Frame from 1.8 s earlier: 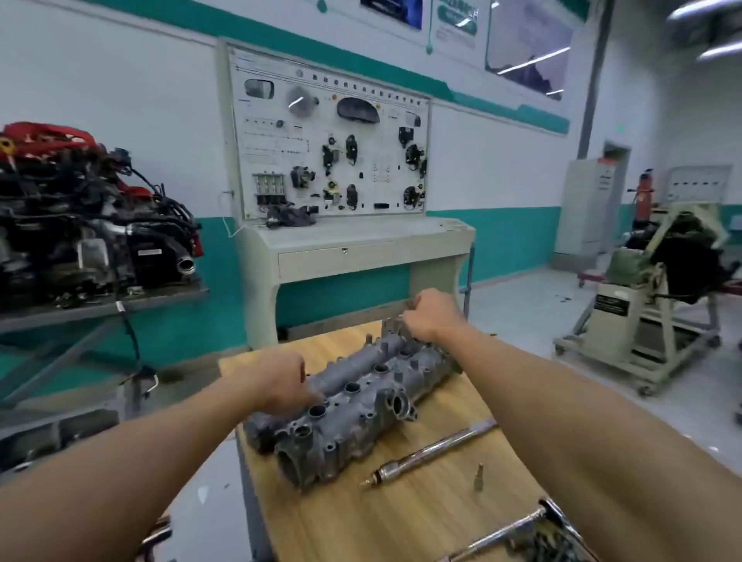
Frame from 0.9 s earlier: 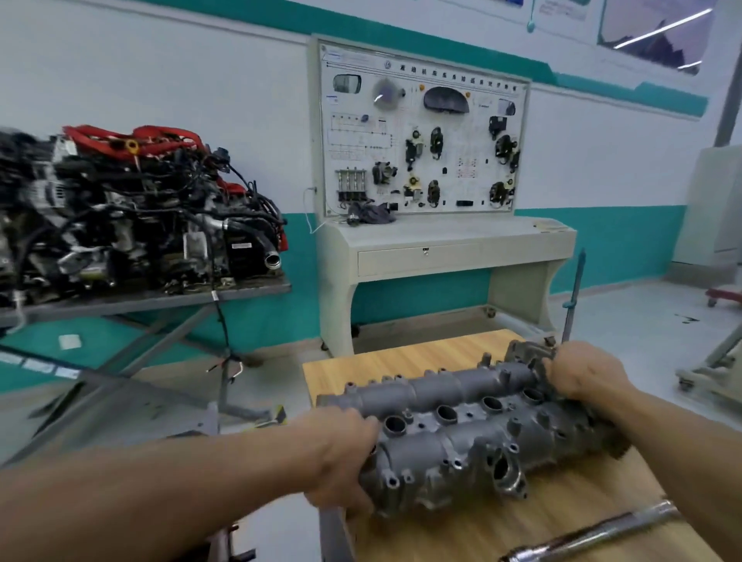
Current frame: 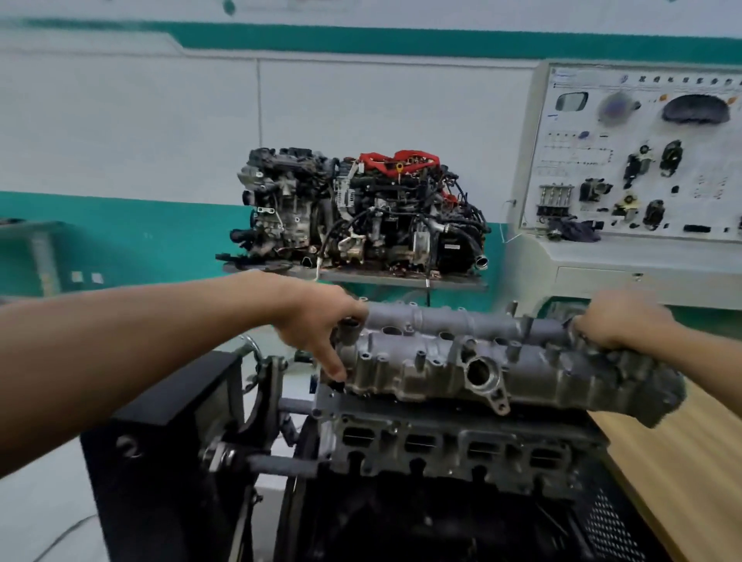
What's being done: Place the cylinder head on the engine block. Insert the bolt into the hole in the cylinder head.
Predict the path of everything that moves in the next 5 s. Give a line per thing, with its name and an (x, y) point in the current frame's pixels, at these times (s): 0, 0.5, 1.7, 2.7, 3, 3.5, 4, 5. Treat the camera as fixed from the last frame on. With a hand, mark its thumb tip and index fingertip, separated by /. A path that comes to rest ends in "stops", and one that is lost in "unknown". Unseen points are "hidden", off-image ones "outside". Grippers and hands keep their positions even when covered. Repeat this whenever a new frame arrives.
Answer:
gray aluminum cylinder head: (493, 359) (460, 365) (442, 369) stops
left hand: (343, 380)/(351, 335) (326, 381)/(339, 342) (314, 386)/(349, 341) (460, 337)/(493, 305) outside outside outside outside
right hand: (583, 320)/(603, 332) (554, 328)/(575, 335) (558, 332)/(567, 345) (645, 339)/(687, 357) outside outside outside outside

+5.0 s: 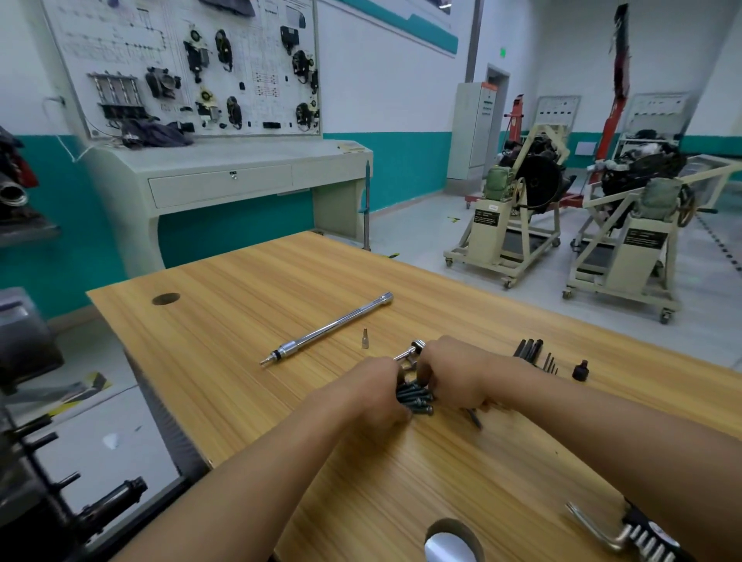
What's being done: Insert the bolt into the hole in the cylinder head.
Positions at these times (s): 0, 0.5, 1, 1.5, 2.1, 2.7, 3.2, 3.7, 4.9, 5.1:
bunch of metal bolts: (413, 396) (414, 392) (306, 310) outside outside outside outside outside outside outside
left hand: (406, 412)/(405, 387) (403, 400)/(401, 386) (322, 314)/(330, 319) outside outside outside outside outside outside outside
right hand: (440, 384)/(426, 386) (410, 367)/(410, 364) (328, 290)/(314, 288) outside outside outside outside outside outside outside

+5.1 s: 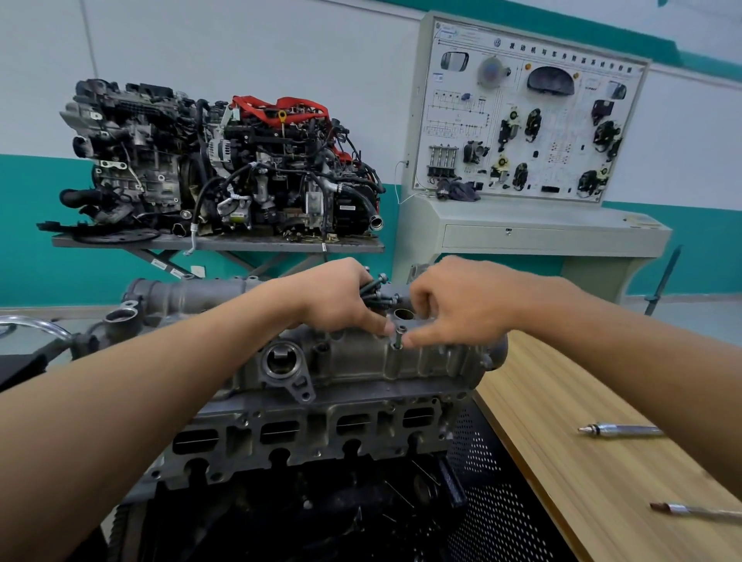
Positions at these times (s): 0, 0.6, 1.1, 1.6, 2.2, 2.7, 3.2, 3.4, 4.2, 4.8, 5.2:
gray aluminum cylinder head: (290, 342) (297, 339) (293, 341) (300, 338) (294, 341) (296, 339) (298, 341) (305, 341) stops
bunch of metal bolts: (377, 294) (383, 296) (383, 295) (391, 295) (389, 294) (386, 295) (377, 293) (298, 268) (266, 274) stops
left hand: (394, 326)/(368, 319) (410, 329)/(367, 325) (413, 324)/(375, 327) (407, 328)/(378, 324) (395, 323)/(380, 324) (395, 323)/(376, 323) (391, 318)/(367, 323) (315, 284)/(286, 302) (281, 269)/(284, 267) (280, 268)/(286, 262) (279, 263)/(282, 258)
right hand: (395, 335)/(427, 318) (440, 298)/(472, 309) (456, 302)/(479, 301) (462, 300)/(488, 300) (457, 300)/(479, 300) (455, 301)/(477, 302) (430, 291)/(479, 303) (377, 321)/(402, 314) (391, 333)/(394, 332) (371, 327)/(421, 341) (370, 322)/(419, 342)

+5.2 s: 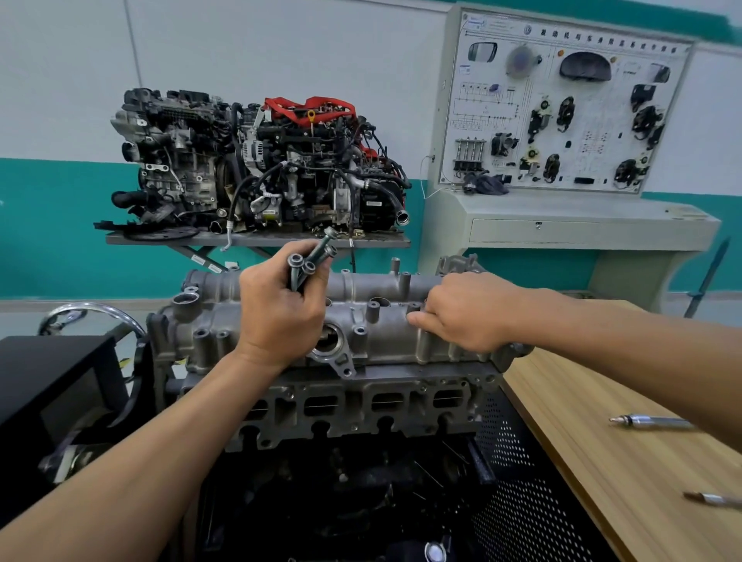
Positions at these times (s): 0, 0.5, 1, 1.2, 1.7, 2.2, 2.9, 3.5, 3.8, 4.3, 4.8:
bunch of metal bolts: (308, 260) (310, 255) (203, 227) (182, 224) (146, 252) (126, 274) (165, 303) (153, 309) stops
long metal bolt: hidden hidden hidden (224, 214) (175, 241) (204, 273) (200, 303) (199, 321) (203, 330) stops
left hand: (324, 251)/(326, 247) (333, 257)/(309, 293) (245, 220)/(232, 255) (219, 222)/(221, 260) (188, 252)/(157, 278) (175, 270)/(149, 301) (202, 317)/(200, 311) (198, 324)/(197, 313) (202, 321)/(199, 317) (198, 323)/(196, 320) (198, 329)/(196, 320)
right hand: (404, 307)/(450, 325) (407, 314)/(444, 329) (363, 261)/(420, 293) (213, 222)/(228, 242) (164, 217)/(178, 245) (191, 239)/(204, 258) (187, 264)/(203, 281) (184, 294)/(195, 304) (170, 324)/(212, 325) (152, 308)/(228, 317) (184, 324)/(227, 327)

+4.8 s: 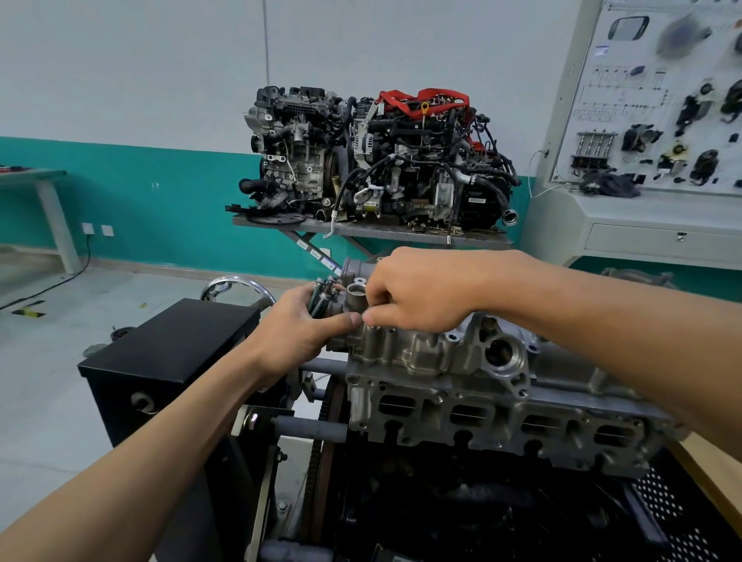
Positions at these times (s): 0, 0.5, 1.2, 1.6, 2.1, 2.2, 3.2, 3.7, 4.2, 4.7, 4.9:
bunch of metal bolts: (325, 297) (325, 291) (320, 300) (322, 299) (322, 297) (322, 292) (323, 308) (323, 308) (295, 274) (372, 226) (387, 203)
long metal bolt: hidden hidden hidden hidden hidden hidden hidden hidden hidden (386, 219) (398, 189)
left hand: (359, 317)/(357, 308) (363, 306)/(358, 304) (361, 304)/(351, 310) (366, 290)/(344, 329) (364, 291)/(326, 320) (364, 288)/(327, 317) (360, 300)/(329, 334) (363, 304)/(331, 336) (289, 225)/(319, 258) (385, 196)/(382, 231) (396, 170)/(398, 213)
right hand: (359, 312)/(395, 320) (350, 297)/(393, 315) (345, 296)/(393, 319) (350, 286)/(393, 310) (345, 293)/(399, 312) (343, 290)/(402, 308) (341, 298)/(398, 313) (349, 305)/(390, 310) (335, 298)/(393, 308) (383, 202)/(404, 230) (392, 192)/(393, 210)

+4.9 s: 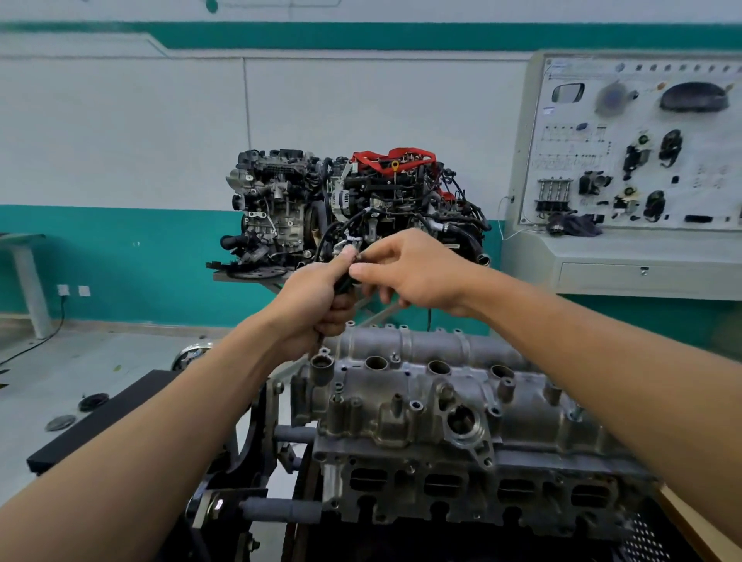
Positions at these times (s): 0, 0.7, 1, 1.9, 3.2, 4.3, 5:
bunch of metal bolts: (345, 278) (349, 275) (356, 280) (348, 281) (345, 279) (356, 309) (334, 282)
long metal bolt: (356, 264) (412, 276) (406, 309) (407, 314) (405, 324) (403, 328) (404, 322)
left hand: (353, 246)/(356, 288) (366, 266)/(360, 293) (372, 273)/(367, 303) (357, 275)/(359, 305) (355, 274)/(349, 302) (369, 303)/(339, 310) (348, 267)/(338, 304)
right hand: (350, 268)/(352, 283) (419, 256)/(418, 264) (404, 285)/(406, 293) (401, 297)/(402, 304) (383, 309)/(418, 317) (388, 315)/(417, 325) (369, 275)/(407, 299)

